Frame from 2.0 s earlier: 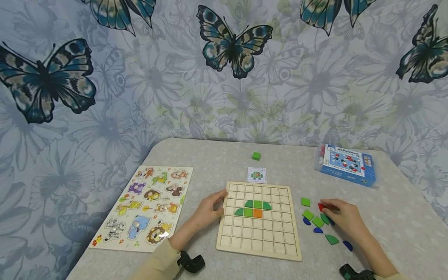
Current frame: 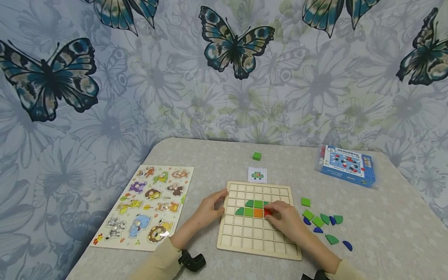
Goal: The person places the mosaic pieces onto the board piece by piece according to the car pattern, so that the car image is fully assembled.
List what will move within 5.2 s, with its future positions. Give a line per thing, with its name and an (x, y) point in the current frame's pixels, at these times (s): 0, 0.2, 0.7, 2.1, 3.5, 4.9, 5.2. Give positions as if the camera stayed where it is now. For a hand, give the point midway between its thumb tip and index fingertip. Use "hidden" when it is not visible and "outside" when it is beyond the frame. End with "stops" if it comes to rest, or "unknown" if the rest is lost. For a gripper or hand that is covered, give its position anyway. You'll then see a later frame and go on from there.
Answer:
dark green quarter-circle tile: (339, 219) (339, 219) (339, 219) (339, 219) (337, 213) (276, 215) (277, 215)
right hand: (258, 212) (258, 213) (258, 214) (323, 200) (329, 213) (268, 214) (268, 215)

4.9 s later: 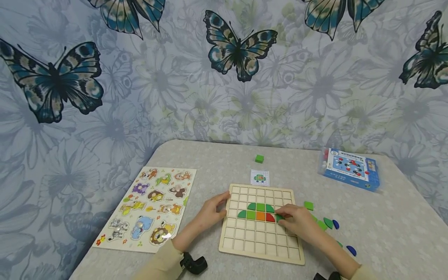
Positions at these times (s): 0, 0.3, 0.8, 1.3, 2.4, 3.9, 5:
dark green quarter-circle tile: (328, 222) (328, 222) (328, 222) (328, 222) (329, 222) (264, 210) (241, 222)
right hand: (270, 217) (270, 218) (276, 211) (322, 208) (321, 223) (259, 212) (233, 224)

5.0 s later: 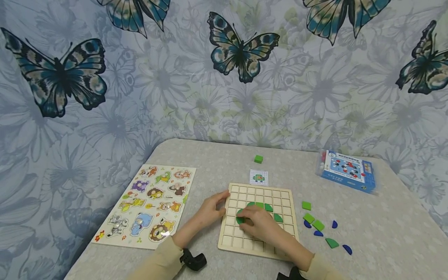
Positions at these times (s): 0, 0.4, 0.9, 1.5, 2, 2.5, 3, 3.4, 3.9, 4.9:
light green square tile: (307, 205) (307, 205) (307, 205) (307, 205) (306, 205) (306, 204) (289, 202) (264, 212) (249, 222) (249, 222)
right hand: (232, 221) (232, 221) (241, 213) (302, 195) (302, 203) (302, 202) (285, 202) (259, 213) (245, 222) (243, 223)

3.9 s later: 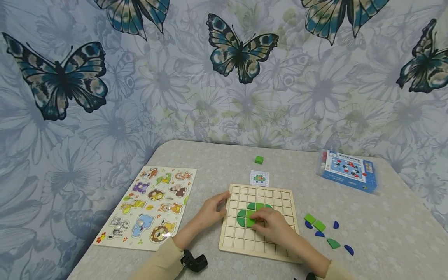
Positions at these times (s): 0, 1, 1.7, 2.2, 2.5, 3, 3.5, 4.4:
light green square tile: (310, 219) (310, 219) (310, 219) (310, 218) (309, 217) (300, 208) (267, 218) (259, 224)
right hand: (245, 222) (243, 224) (300, 209) (305, 218) (304, 217) (295, 208) (262, 218) (253, 223)

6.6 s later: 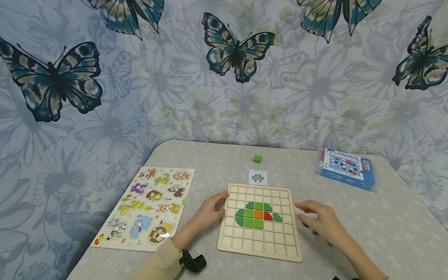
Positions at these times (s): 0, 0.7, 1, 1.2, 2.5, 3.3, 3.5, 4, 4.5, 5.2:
light green square tile: hidden (318, 223) (318, 223) (317, 222) (270, 221) (268, 225) stops
dark green quarter-circle tile: (331, 241) (331, 241) (331, 241) (331, 241) (331, 241) (331, 241) (331, 241) (330, 241) (324, 232) (325, 233)
right hand: (289, 210) (313, 224) (314, 224) (311, 222) (263, 220) (260, 224) (265, 222) (321, 238) (315, 232) (318, 230)

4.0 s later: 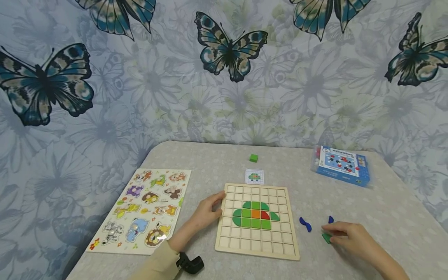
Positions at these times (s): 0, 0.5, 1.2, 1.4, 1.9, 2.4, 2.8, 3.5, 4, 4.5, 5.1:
dark green quarter-circle tile: (326, 237) (320, 229) (322, 229) (322, 230) (322, 220) (276, 219) (274, 223) stops
right hand: (318, 234) (312, 229) (315, 227) (315, 230) (310, 219) (267, 220) (265, 223) (270, 219) (302, 221) (301, 224) (302, 228)

